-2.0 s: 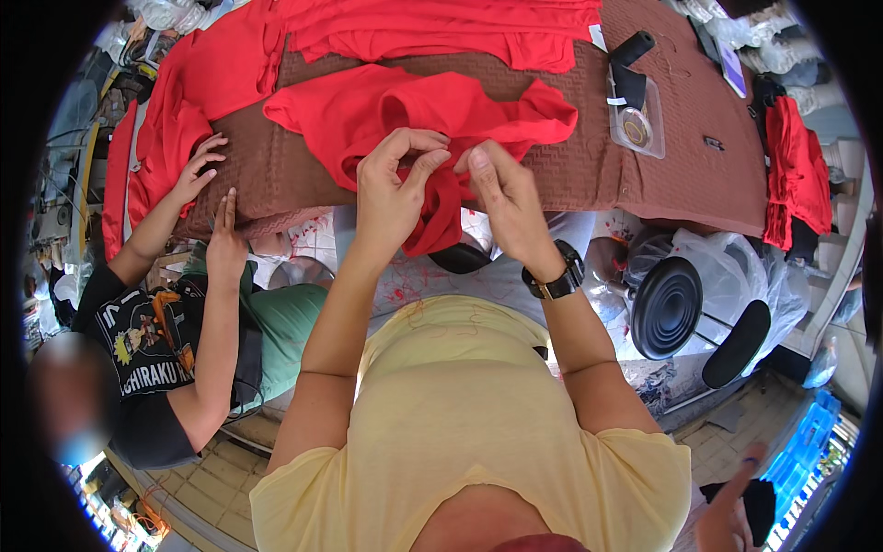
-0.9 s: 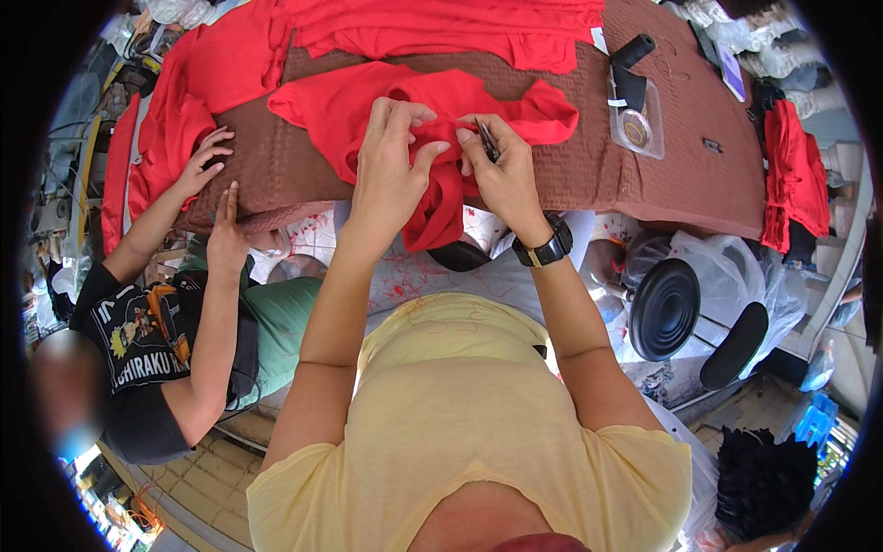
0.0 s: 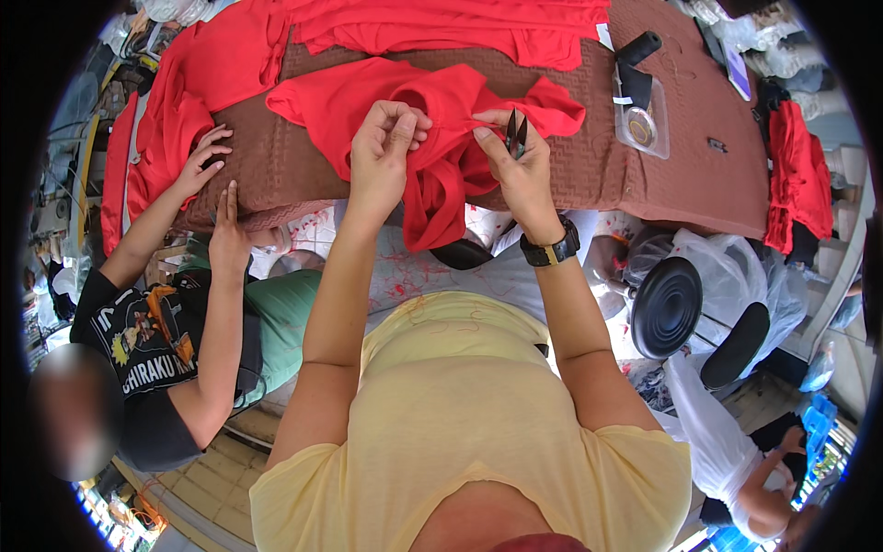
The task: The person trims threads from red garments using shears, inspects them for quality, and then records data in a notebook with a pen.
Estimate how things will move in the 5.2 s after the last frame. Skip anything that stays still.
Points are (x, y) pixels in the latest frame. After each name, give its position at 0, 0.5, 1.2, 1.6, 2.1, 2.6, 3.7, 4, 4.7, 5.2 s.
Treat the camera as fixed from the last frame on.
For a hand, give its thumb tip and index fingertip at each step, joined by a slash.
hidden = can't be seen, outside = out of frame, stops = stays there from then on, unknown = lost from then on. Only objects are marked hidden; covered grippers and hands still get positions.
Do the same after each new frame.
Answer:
red garment: (407, 99) (409, 100) (405, 95) (403, 97) (397, 119) (393, 143) (400, 128) (402, 113) stops
black thread snips: (516, 137) (517, 138) (487, 138) (494, 134) (489, 153) (441, 221) (480, 174) (490, 163) (493, 159) (453, 189)
left hand: (415, 115)/(418, 113) (436, 130)/(428, 123) (438, 135)/(428, 117) (437, 130)/(432, 127) (436, 157)/(424, 146) (413, 179)/(414, 180) (422, 235)/(409, 214) (445, 161)/(425, 130) (426, 151)/(427, 153) (431, 164)/(425, 163)
right hand: (480, 133)/(478, 123) (477, 135)/(479, 121) (457, 127)/(457, 131) (467, 122)/(461, 134) (460, 144)/(454, 153) (451, 200)/(434, 236) (483, 171)/(490, 184) (459, 161)/(462, 151) (459, 155)/(463, 148) (456, 161)/(444, 205)

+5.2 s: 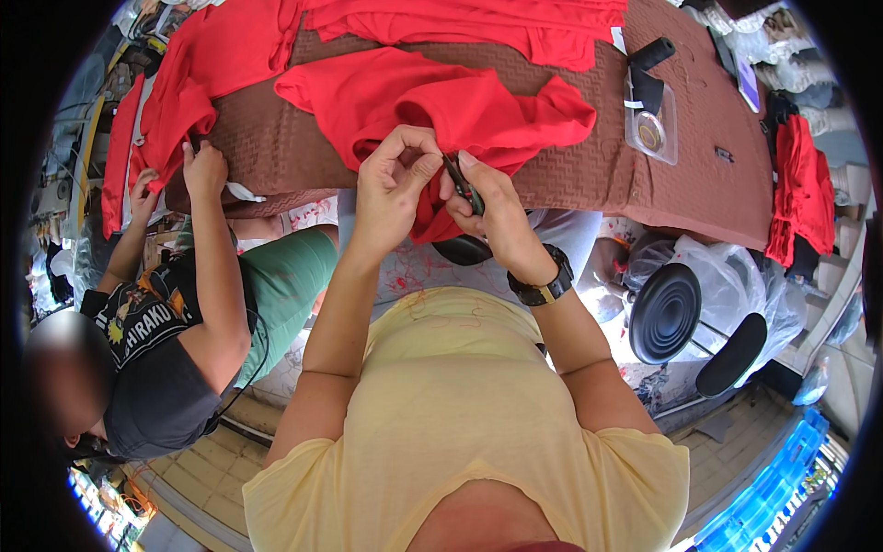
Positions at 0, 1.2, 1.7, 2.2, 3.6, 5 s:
black thread snips: (462, 184) (530, 148) (467, 160) hidden (480, 157) (550, 117)
left hand: (441, 157)/(436, 156) (446, 133)/(451, 136) (454, 140)/(451, 139) (468, 154)/(461, 154) (472, 153)/(470, 155) (459, 144)/(469, 137)
right hand: (468, 155)/(452, 199) (496, 126)/(505, 125) (476, 149)/(471, 187) (481, 142)/(479, 170) (493, 156)/(493, 185) (511, 107)/(512, 119)

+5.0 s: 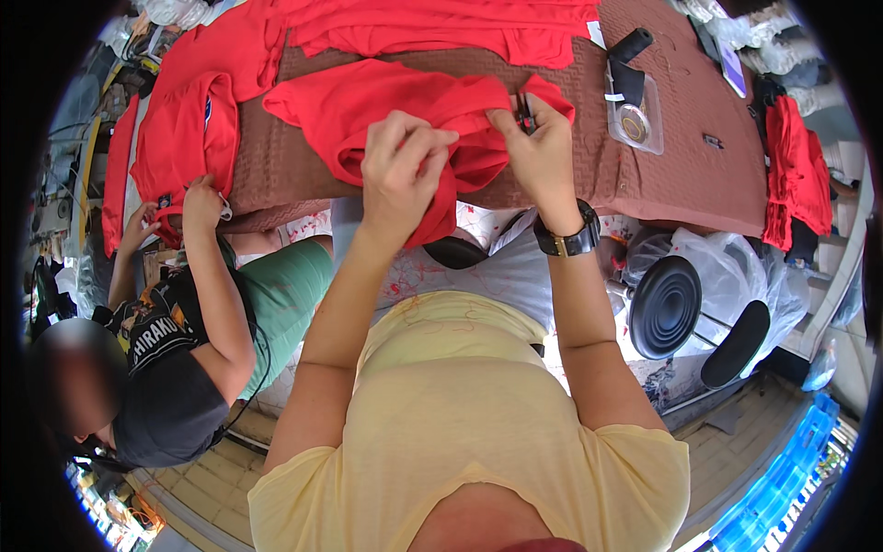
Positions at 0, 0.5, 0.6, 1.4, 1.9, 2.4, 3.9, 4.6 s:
black thread snips: (526, 115) (528, 151) (531, 152) (544, 157) (542, 156) (491, 180) (539, 138) (515, 142)
left hand: (438, 148)/(446, 140) (480, 150)/(463, 140) (488, 149)/(475, 134) (478, 145)/(474, 130) (475, 134)/(475, 143) (476, 134)/(479, 140) (482, 142)/(488, 116) (468, 125)/(466, 117)
right hand: (486, 108)/(489, 120) (522, 125)/(519, 136) (522, 127)/(520, 140) (508, 140)/(510, 134) (510, 140)/(509, 146) (503, 165)/(480, 193) (510, 127)/(505, 105) (493, 133)/(493, 121)

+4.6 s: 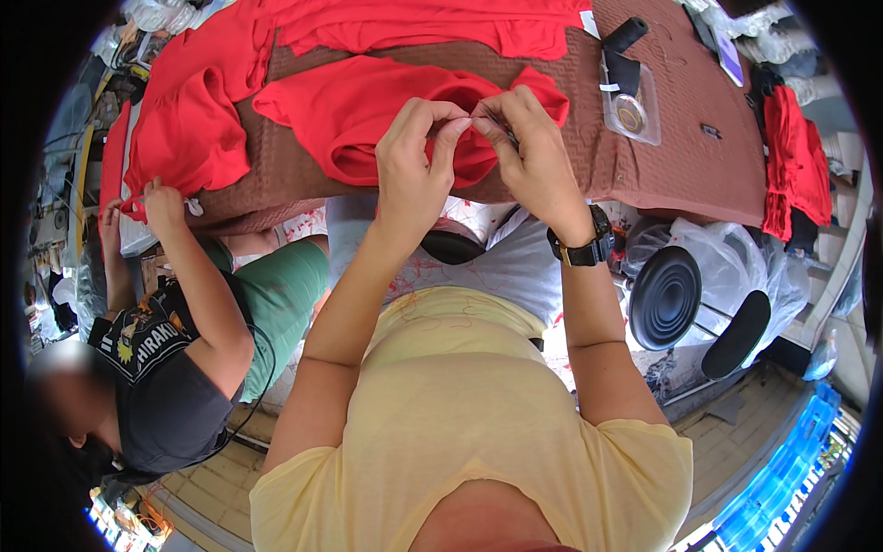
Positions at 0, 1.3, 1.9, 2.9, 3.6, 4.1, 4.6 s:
red garment: (386, 102) (389, 97) (409, 90) (406, 57) (405, 99) (397, 99) (421, 106)
black thread snips: (508, 135) (485, 130) (525, 131) (618, 8) (545, 57) (505, 90) (565, 108)
left hand: (459, 120)/(458, 112) (452, 128)/(448, 113) (432, 114)/(425, 103) unknown
right hand: (485, 127)/(485, 115) (470, 127)/(473, 117) (481, 119)/(509, 101) outside (405, 187)/(405, 143) (468, 106)/(476, 89) (540, 101)/(545, 102)

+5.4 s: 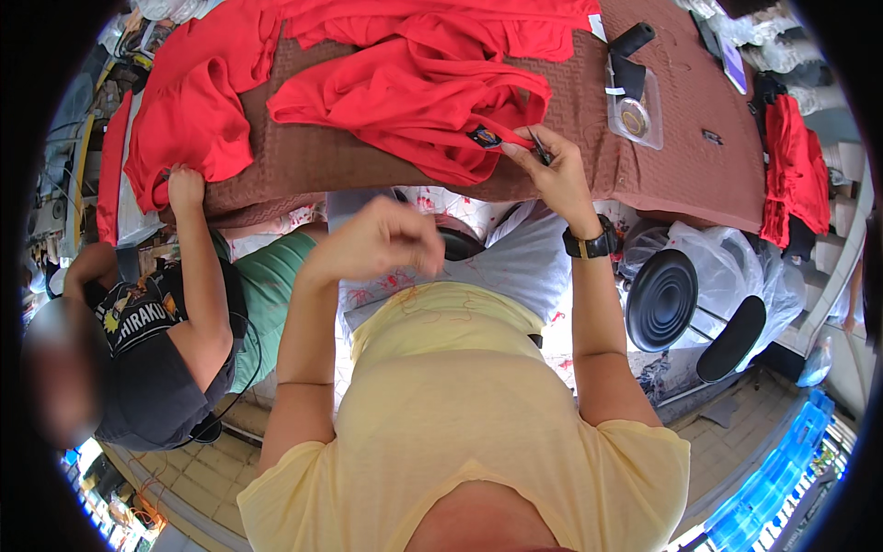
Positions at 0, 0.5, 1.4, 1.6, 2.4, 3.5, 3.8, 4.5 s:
red garment: (421, 105) (422, 98) (419, 100) (419, 100) (411, 92) (445, 78) (445, 93) (435, 4)
black thread snips: (541, 149) (542, 168) (470, 188) (471, 190) hidden (608, 6) hidden hidden
left hand: (434, 245)/(433, 242) (470, 145)/(464, 142) (446, 167)/(445, 168) (447, 169)/(447, 169) (318, 118)/(314, 93) (312, 130)/(280, 93) (369, 74)/(358, 55) outside
right hand: (506, 150)/(509, 139) (506, 173)/(508, 163) (474, 162)/(458, 199) (474, 158)/(459, 194) (426, 136)/(451, 100) outside (420, 73)/(435, 48) outside

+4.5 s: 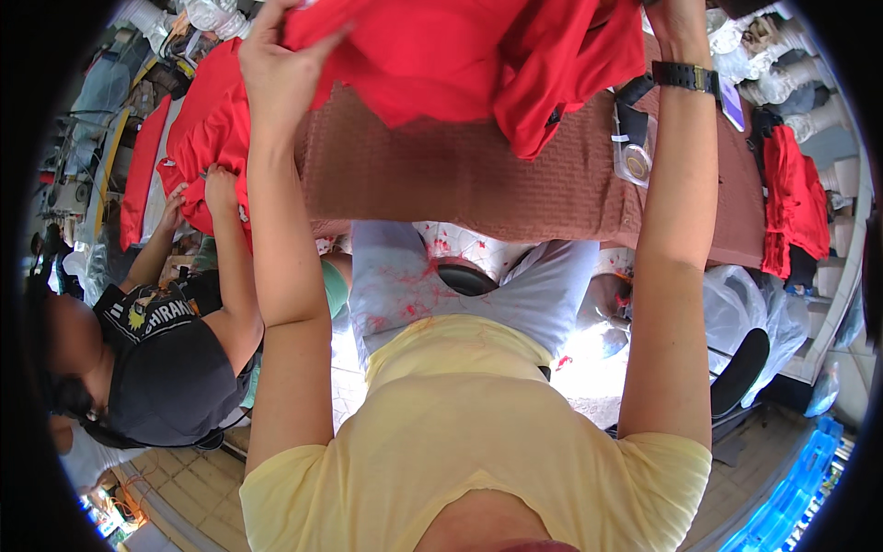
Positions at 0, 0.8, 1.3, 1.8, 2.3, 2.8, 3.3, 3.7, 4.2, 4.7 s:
red garment: (462, 58) (462, 121) (462, 115) (460, 109) (461, 118) (464, 121) (465, 120) (463, 122) (466, 123) (471, 120)
black thread snips: hidden hidden (492, 178) (493, 172) (488, 222) (482, 214) (483, 221) (488, 219) (513, 206) (535, 201)
left hand: (355, 37)/(334, 7) (431, 203)/(425, 182) (436, 189)/(427, 173) (460, 191)/(451, 178) (455, 188)/(457, 187) (464, 193)/(466, 196) (470, 199)/(471, 200) (459, 190)/(459, 191) (423, 226)/(419, 213) (446, 165)/(449, 157)
right hand: outside (480, 203)/(477, 184) (468, 172)/(475, 168) (470, 164)/(477, 168) (493, 192)/(473, 225) (488, 187)/(471, 222) (483, 188)/(476, 222) (483, 200)/(482, 222) (480, 204)/(487, 197) (496, 200)/(502, 192)

